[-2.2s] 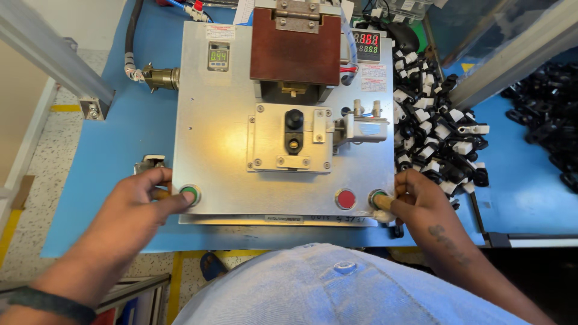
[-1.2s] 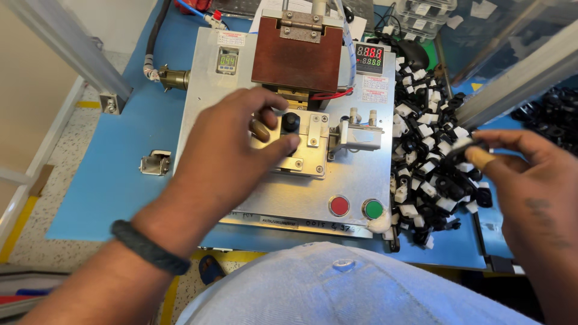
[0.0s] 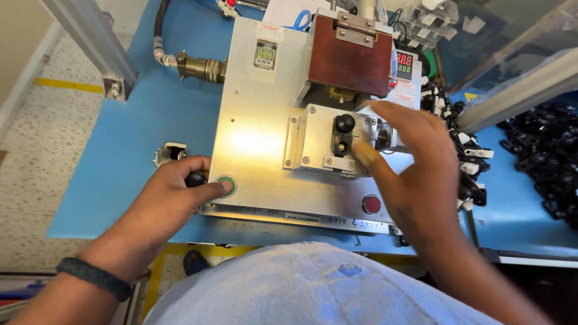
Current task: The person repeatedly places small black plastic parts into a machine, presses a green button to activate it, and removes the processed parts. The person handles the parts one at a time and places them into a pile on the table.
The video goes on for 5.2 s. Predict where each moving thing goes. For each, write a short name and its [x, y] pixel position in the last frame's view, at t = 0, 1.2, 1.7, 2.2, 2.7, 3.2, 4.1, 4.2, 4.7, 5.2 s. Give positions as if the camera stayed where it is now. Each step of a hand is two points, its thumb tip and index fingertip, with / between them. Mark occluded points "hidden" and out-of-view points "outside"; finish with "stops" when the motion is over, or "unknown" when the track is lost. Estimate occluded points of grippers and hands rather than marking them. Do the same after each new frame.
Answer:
small black plastic part: [195, 180] [200, 180] [202, 181] [199, 178] [197, 179] [195, 178] [314, 124] [287, 126] [161, 133] [182, 178]
small black plastic part: [343, 135] [344, 136] [344, 134] [344, 132] [345, 135] [345, 135] [342, 131] [340, 132] [194, 142] [197, 176]
small black plastic part: hidden hidden hidden hidden hidden hidden [468, 133] [440, 133] [349, 126] [341, 132]
left hand: [231, 183]/[230, 184] [241, 198]/[228, 176] [242, 198]/[228, 170] [237, 197]/[224, 171] [231, 184]/[228, 178] [233, 184]/[227, 183] [362, 138]/[356, 111] [366, 132]/[355, 115] [191, 128]/[187, 128] [224, 188]/[214, 178]
right hand: [366, 151]/[383, 113] [344, 150]/[352, 125] [348, 134]/[349, 129] [353, 124]/[351, 123] [410, 197]/[420, 186] [404, 207]/[401, 200] [483, 144]/[482, 121] [457, 136]/[452, 112] [333, 122]/[349, 116] [383, 154]/[403, 120]

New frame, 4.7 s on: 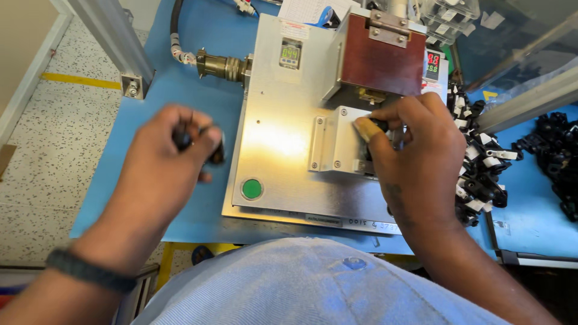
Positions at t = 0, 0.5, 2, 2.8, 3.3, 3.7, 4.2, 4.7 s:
small black plastic part: [182, 138] [204, 183] [179, 188] [199, 178] [204, 180] [205, 182] [186, 182] [336, 130]
small black plastic part: [215, 147] [216, 181] [198, 185] [218, 178] [217, 180] [213, 180] [192, 179] [338, 128]
small black plastic part: [378, 129] [370, 135] [370, 130] [368, 140] stops
left hand: [215, 133]/[210, 133] [246, 193]/[235, 183] [214, 177]/[212, 175] [251, 186]/[238, 182] [254, 188]/[241, 185] [250, 191]/[238, 190] [233, 189]/[217, 183] [374, 146]/[360, 122]
right hand: [361, 124]/[378, 118] [415, 156]/[437, 122] [372, 148]/[371, 136] [396, 141]/[392, 128] [421, 209]/[417, 201] [413, 211]/[414, 206] [420, 202]/[418, 189] [487, 154]/[489, 137]

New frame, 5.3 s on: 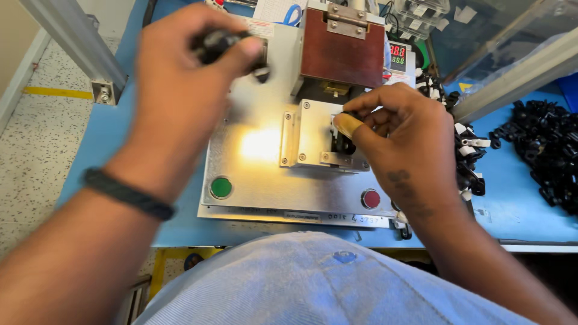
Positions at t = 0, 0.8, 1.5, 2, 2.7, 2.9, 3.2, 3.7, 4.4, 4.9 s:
left hand: [257, 50]/[249, 43] [226, 185]/[214, 183] [222, 185]/[212, 184] [176, 198]/[175, 195] [228, 177]/[216, 172] [234, 180]/[217, 173] [232, 183]/[214, 174] [230, 186]/[215, 179] [227, 183]/[217, 178] [227, 184]/[211, 179]
right hand: [340, 121]/[346, 111] [402, 179]/[436, 153] [412, 183]/[428, 153] [334, 143]/[341, 135] [348, 115]/[345, 108] [406, 138]/[417, 127] [406, 209]/[407, 203] [401, 204]/[404, 200] [405, 199]/[401, 192] [404, 201]/[400, 196]

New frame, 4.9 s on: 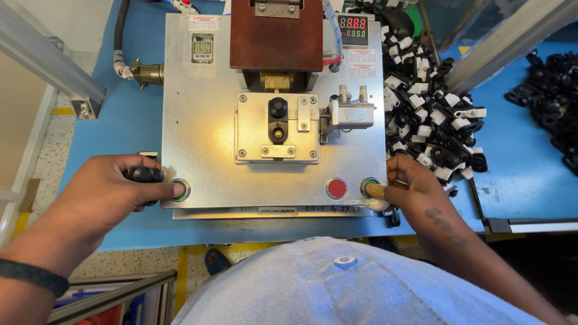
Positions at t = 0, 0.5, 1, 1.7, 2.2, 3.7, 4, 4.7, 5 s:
small black plastic part: [278, 120] [278, 120] [236, 85] hidden hidden hidden hidden hidden hidden
small black plastic part: hidden hidden [306, 114] [285, 118] [285, 118] [285, 124] stops
left hand: [182, 190]/[169, 186] [231, 127]/[212, 107] [235, 72]/[217, 63] [173, 191]/[155, 174] [187, 189]/[157, 169] unknown
right hand: [372, 188]/[371, 183] [441, 144]/[461, 141] [315, 108]/[305, 88] [286, 120]/[290, 88] [380, 187]/[382, 182] [268, 121]/[266, 123] [268, 114]/[260, 108] [383, 189]/[386, 184] [374, 186]/[378, 182]

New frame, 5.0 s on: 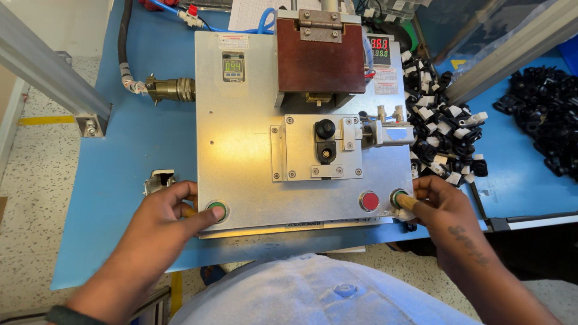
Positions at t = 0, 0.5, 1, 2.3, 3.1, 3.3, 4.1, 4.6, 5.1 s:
small black plastic part: [325, 141] [325, 141] [325, 141] [318, 137] [165, 216] [184, 208] [189, 208] [196, 209] [197, 208]
small black plastic part: hidden hidden hidden [376, 125] [323, 147] [323, 137] stops
left hand: [226, 205]/[219, 201] [225, 207]/[220, 202] [229, 206]/[220, 200] [336, 136]/[322, 124] [175, 181]/[177, 182] [213, 204]/[210, 205] [229, 212]/[220, 202] [231, 218]/[216, 195] [231, 219]/[215, 193]
right hand: [401, 196]/[402, 192] [400, 193]/[400, 192] [402, 196]/[400, 194] [398, 119]/[392, 108] [309, 131]/[308, 120] [362, 137]/[373, 109] [401, 171]/[411, 144] [317, 157]/[318, 138] [329, 134]/[321, 133]

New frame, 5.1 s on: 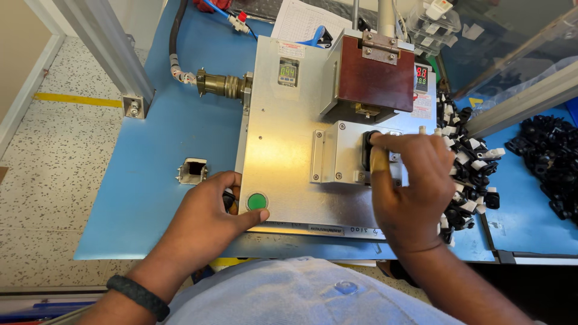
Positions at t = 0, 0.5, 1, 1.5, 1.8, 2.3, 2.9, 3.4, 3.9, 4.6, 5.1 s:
small black plastic part: [228, 199] [227, 198] [222, 195] [225, 197] [219, 202] [293, 165] [227, 164] [172, 163] [211, 186] [220, 193] [167, 210]
small black plastic part: [369, 150] [370, 150] [367, 152] [367, 152] [367, 152] [367, 152] [375, 154] [205, 161] [221, 180] [227, 186] [189, 197]
small black plastic part: hidden hidden hidden hidden hidden hidden [417, 156] [364, 149] [357, 151] [357, 151] [361, 146]
left hand: [270, 213]/[253, 187] [268, 213]/[252, 189] [258, 198]/[250, 195] [259, 200]/[252, 197] [249, 204]/[244, 199] [324, 179]/[310, 144] [394, 143]/[384, 132] [212, 150]/[203, 148] [251, 195]/[240, 185] [256, 206]/[244, 192] [204, 195]/[202, 188]
right hand: [383, 147]/[378, 145] [388, 145]/[380, 143] [407, 177]/[419, 153] [419, 219]/[416, 211] [415, 220]/[415, 216] [438, 196]/[433, 179] [444, 156]/[437, 140] [358, 139]/[369, 135] [418, 187]/[443, 159] [420, 212]/[422, 202] [360, 162]/[369, 144]

